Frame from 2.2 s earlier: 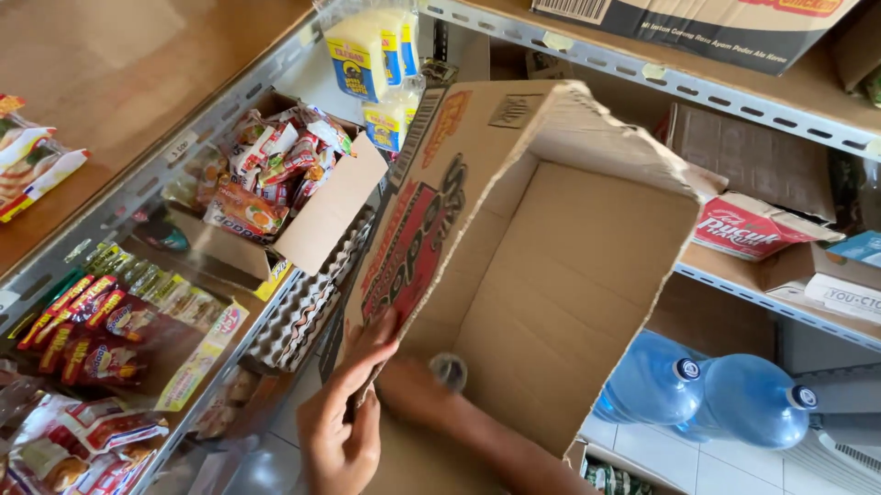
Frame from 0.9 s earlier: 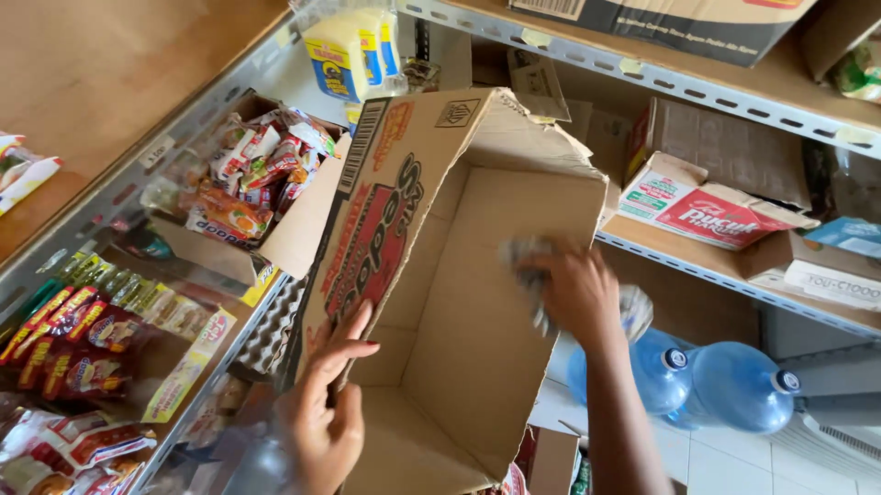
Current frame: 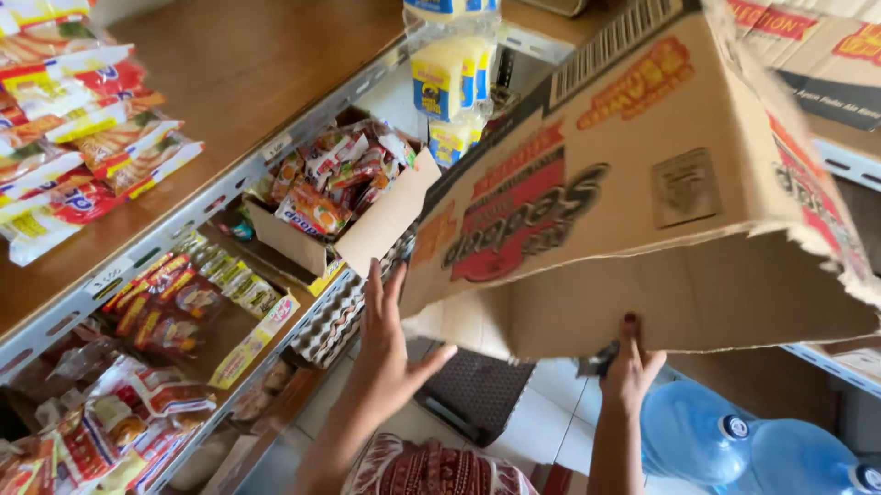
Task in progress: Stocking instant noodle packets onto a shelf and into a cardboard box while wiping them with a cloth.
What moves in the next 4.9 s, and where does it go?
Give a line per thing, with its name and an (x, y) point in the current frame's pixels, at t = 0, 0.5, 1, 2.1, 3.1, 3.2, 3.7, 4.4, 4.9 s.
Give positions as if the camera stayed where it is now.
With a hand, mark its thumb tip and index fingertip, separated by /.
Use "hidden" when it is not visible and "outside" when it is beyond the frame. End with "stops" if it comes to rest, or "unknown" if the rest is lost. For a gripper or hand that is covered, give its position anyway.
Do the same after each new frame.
large Mie Sedaap cardboard box: (619, 206) (554, 184) (465, 131) outside outside outside (252, 33) (237, 13) (240, 30)
grey checkered cloth: (599, 362) hidden hidden (481, 121) (437, 44) (426, 40) (386, 7) outside (413, 134)
left hand: (456, 343)/(397, 263) (387, 258)/(370, 214) (293, 218)/(265, 163) (258, 174)/outside outside outside (232, 132)/(213, 85) (307, 160)/(300, 129) (308, 162)/(303, 131)
right hand: (625, 322)/(626, 316) (573, 261)/(580, 257) (550, 198)/(570, 186) (456, 46)/(456, 21) outside outside outside outside (385, 141)/(395, 117)

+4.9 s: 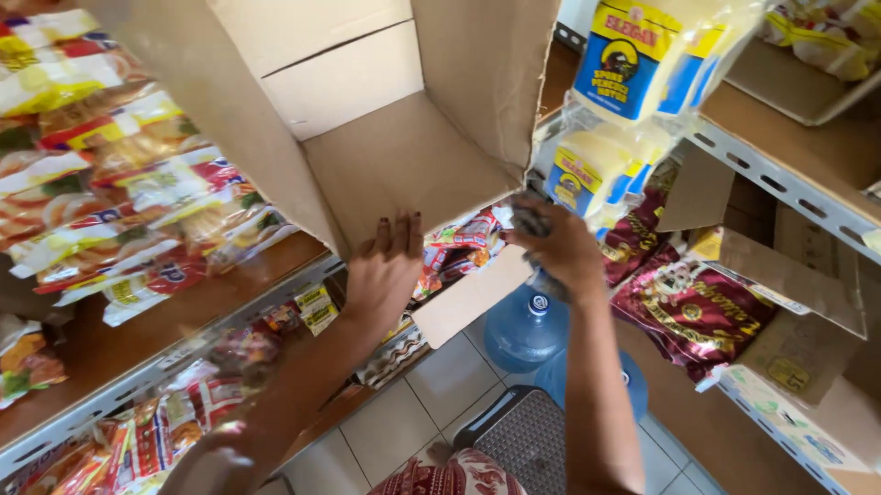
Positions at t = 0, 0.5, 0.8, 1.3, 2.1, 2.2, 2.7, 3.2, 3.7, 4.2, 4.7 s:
large Mie Sedaap cardboard box: (372, 110) (369, 109) (376, 115) (375, 118) (359, 119) (363, 117) (373, 113) (364, 138) stops
grey checkered cloth: (534, 234) (481, 255) (474, 248) (479, 260) (463, 265) (470, 283) (495, 355) (454, 434) (342, 470) outside (322, 493)
left hand: (407, 246)/(410, 210) (411, 239)/(414, 209) (410, 234)/(417, 198) (407, 231)/(417, 197) (420, 226)/(398, 177) (421, 220)/(399, 173) (410, 217)/(410, 177) (417, 343)/(417, 306) (220, 491)/(225, 472) (256, 466)/(267, 449) (266, 465)/(280, 446)
right hand: (500, 237)/(517, 205) (471, 192)/(463, 191) (469, 200)/(461, 199) (464, 217)/(461, 209) (452, 232)/(450, 223) (459, 257)/(456, 244) (490, 336)/(483, 313) (446, 400)/(437, 384) (333, 449)/(325, 433) (338, 484)/(336, 460) (313, 473)/(316, 447)

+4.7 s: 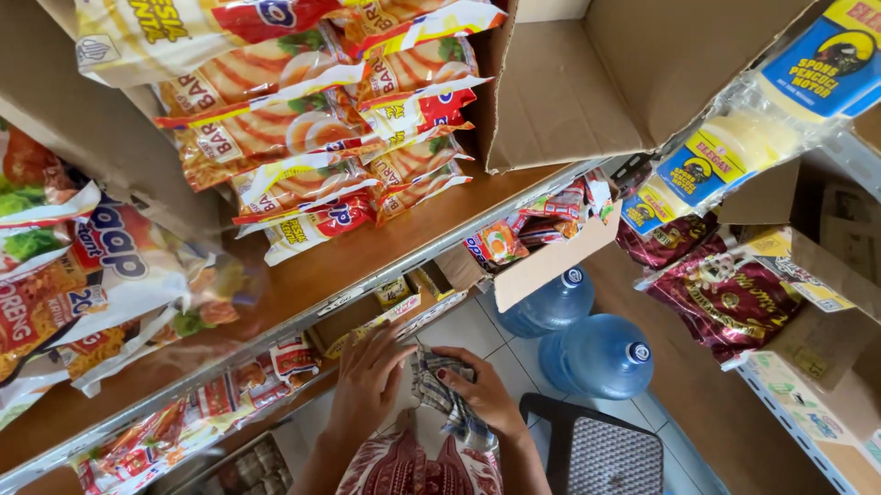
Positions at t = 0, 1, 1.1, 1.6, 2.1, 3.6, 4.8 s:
grey checkered cloth: (446, 392) (580, 322) (584, 321) (586, 310) (609, 279) (658, 344) (768, 291)
orange and white Mie Sedaap noodle packet: (493, 245) (493, 245) (493, 245) (505, 246) (550, 278) (606, 274) (609, 283)
left hand: (400, 362)/(411, 347) (461, 200)/(453, 197) (458, 203)/(450, 200) (482, 248)/(474, 244) (529, 271)/(524, 277) (561, 289)/(560, 295) (553, 286)/(539, 265)
right hand: (441, 374)/(433, 354) (569, 324)/(564, 295) (575, 321)/(568, 292) (581, 308)/(587, 273) (599, 289)/(622, 254) (629, 364)/(617, 332) (739, 294)/(743, 279)

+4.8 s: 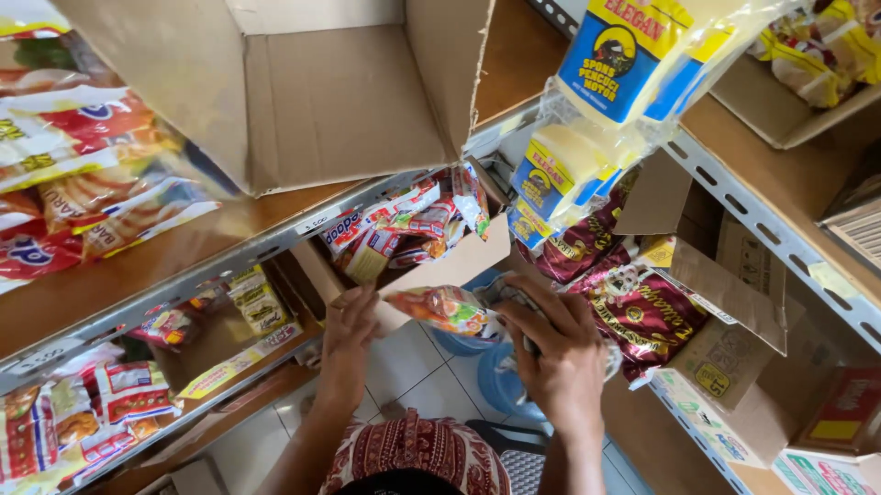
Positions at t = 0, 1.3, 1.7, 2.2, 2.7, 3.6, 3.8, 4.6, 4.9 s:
grey checkered cloth: (530, 316) (432, 360) (506, 325) (445, 347) (486, 362) (556, 376) (551, 381) (548, 382) (534, 383)
orange and white Mie Sedaap noodle packet: (440, 311) (410, 298) (406, 321) (403, 333) (336, 245) (304, 84) (290, 77) (281, 80) (281, 80)
left hand: (368, 318)/(360, 296) (383, 322)/(381, 290) (368, 332)/(384, 304) (354, 296)/(371, 279) (300, 226)/(322, 186) (388, 119)/(353, 65) (371, 98)/(335, 52) (429, 300)/(443, 281) (407, 227)/(392, 188)
right hand: (506, 320)/(503, 304) (423, 375)/(408, 346) (506, 319)/(505, 290) (441, 360)/(435, 325) (485, 379)/(481, 343) (552, 384)/(561, 355) (549, 389)/(557, 358) (543, 389)/(550, 357) (532, 386)/(537, 354)

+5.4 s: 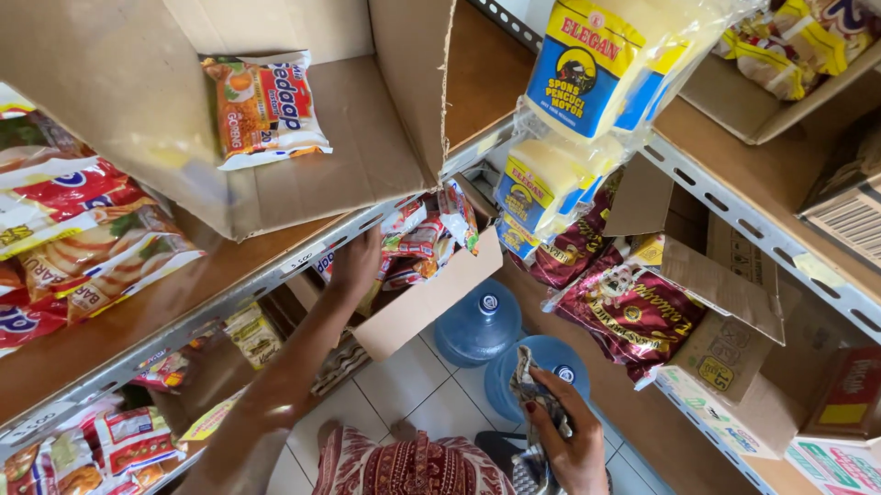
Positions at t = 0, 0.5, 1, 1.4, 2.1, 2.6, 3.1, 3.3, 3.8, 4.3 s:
grey checkered cloth: (537, 412) (496, 383) (455, 402) (464, 390) (461, 403) (481, 400) (503, 402) (507, 404) (465, 390) (431, 407)
orange and white Mie Sedaap noodle packet: hidden (424, 330) (398, 352) (400, 360) (401, 363) (413, 362) (447, 331) (451, 332) (419, 344) (442, 357)
left hand: (376, 238)/(376, 214) (372, 343)/(359, 305) (323, 347)/(323, 346) (310, 360)/(312, 364) (334, 353)/(310, 324) (323, 362)/(271, 339) (371, 367)/(374, 343) (372, 358)/(371, 354) (362, 358)/(422, 352) (393, 366)/(430, 362)
right hand: (534, 406)/(538, 372) (491, 336)/(491, 312) (460, 351)/(458, 345) (468, 344)/(464, 337) (464, 351)/(461, 343) (490, 349)/(484, 338) (524, 350)/(522, 339) (527, 354)/(522, 346) (452, 410)/(453, 396) (429, 420)/(427, 391)

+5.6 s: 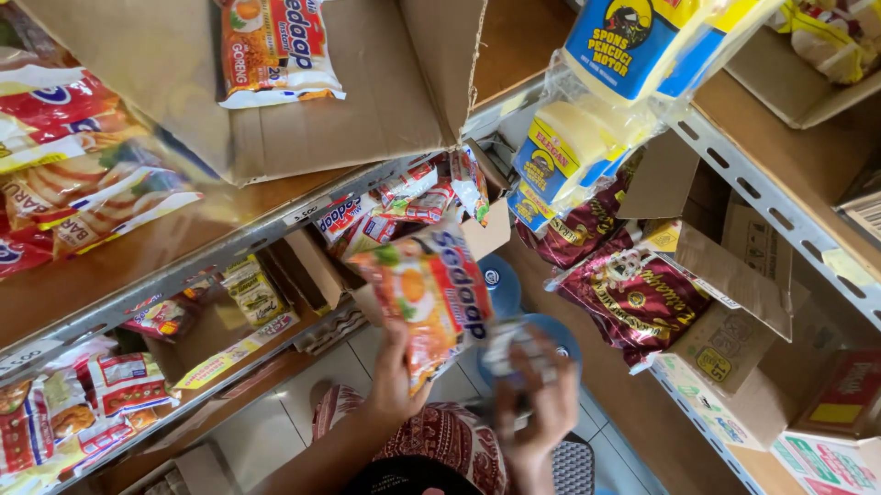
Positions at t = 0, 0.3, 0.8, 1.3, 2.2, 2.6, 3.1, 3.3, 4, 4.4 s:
grey checkered cloth: (516, 357) (552, 319) (528, 308) (508, 388) (438, 369) (461, 360) (459, 330) (425, 360) (481, 342) (493, 355)
orange and white Mie Sedaap noodle packet: (427, 296) (482, 335) (473, 334) (471, 307) (416, 302) (410, 303) (437, 309) (420, 302) (425, 301) (251, 34)
left hand: (394, 329)/(421, 296) (441, 352)/(451, 300) (471, 366)/(462, 296) (433, 317)/(415, 264) (374, 315)/(415, 301) (354, 299)/(409, 280) (389, 311)/(434, 311) (366, 303)/(417, 311) (390, 330)/(433, 303) (305, 130)/outside
right hand: (505, 370)/(507, 343) (542, 323)/(545, 296) (519, 322)/(522, 297) (501, 370)/(507, 329) (443, 381)/(427, 362) (461, 377)/(456, 355) (448, 350)/(446, 320) (411, 386)/(394, 363) (474, 361)/(467, 335) (496, 344)/(498, 317)

